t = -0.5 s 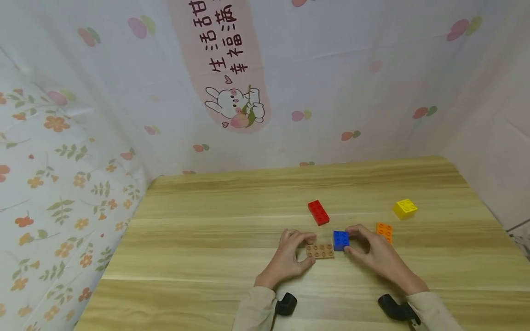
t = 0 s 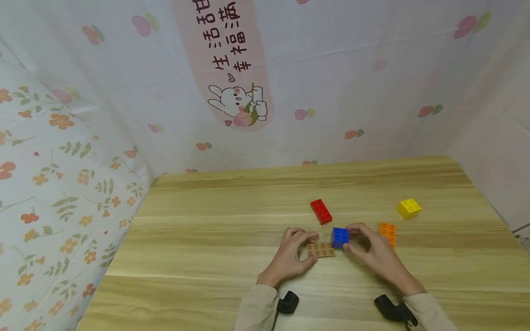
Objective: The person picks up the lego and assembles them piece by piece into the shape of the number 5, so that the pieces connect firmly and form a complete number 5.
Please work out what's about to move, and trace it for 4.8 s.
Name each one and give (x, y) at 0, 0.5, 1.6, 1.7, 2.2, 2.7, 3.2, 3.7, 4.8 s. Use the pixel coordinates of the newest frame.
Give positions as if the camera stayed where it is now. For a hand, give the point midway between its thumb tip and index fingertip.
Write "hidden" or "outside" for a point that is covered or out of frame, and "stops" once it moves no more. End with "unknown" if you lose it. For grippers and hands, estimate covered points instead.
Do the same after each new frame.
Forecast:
blue square lego brick: (340, 237) (335, 238) (329, 242) stops
right hand: (348, 239) (343, 239) (337, 244) stops

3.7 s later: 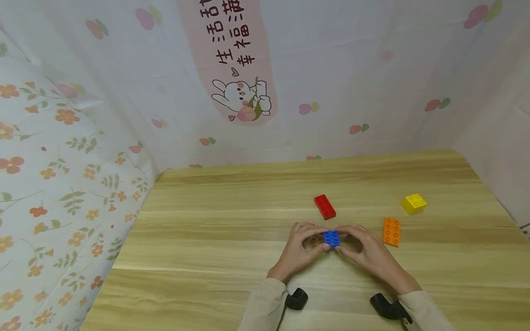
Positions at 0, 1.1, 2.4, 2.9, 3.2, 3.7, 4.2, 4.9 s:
left hand: (333, 240) (333, 240) (334, 240) (323, 229) (314, 225) (311, 225) (311, 221) (311, 220)
right hand: (339, 240) (340, 242) (340, 242) (347, 224) (337, 210) (330, 210) (335, 210) (336, 212)

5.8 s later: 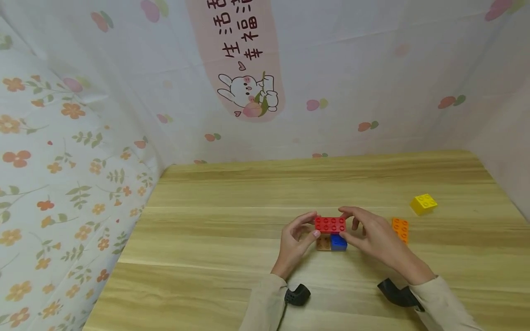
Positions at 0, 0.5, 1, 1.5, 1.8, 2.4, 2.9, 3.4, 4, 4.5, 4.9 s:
red rectangular lego piece: (330, 224) (331, 228) (333, 233) stops
left hand: (320, 223) (322, 227) (325, 231) stops
right hand: (343, 223) (345, 227) (347, 234) stops

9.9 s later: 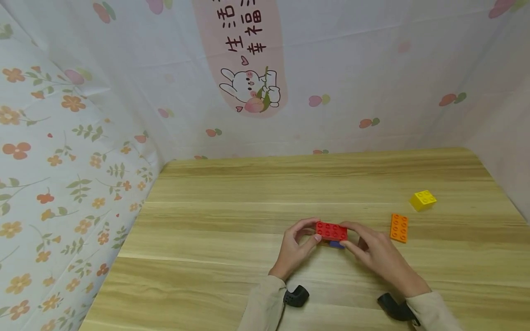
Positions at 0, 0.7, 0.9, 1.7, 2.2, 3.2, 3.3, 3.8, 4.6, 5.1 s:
yellow square lego brick: (423, 200) (423, 200) (423, 200) (423, 200) (423, 200) (423, 200) (423, 199) (423, 199) (384, 189) (354, 197)
right hand: (344, 236) (344, 236) (344, 237) (345, 236) (365, 226) (434, 200) (431, 201) (431, 201) (390, 192) (360, 202)

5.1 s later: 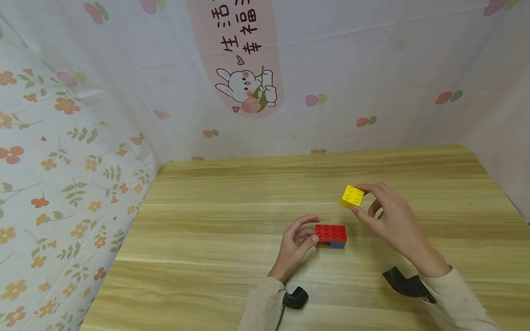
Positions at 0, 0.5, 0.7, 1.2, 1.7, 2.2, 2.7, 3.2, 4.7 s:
yellow square lego brick: (352, 197) (328, 216) (326, 221) (322, 226) stops
right hand: (358, 201) (339, 218) (335, 223) (331, 227) (330, 228) (331, 228) (328, 228) (329, 229) (403, 230)

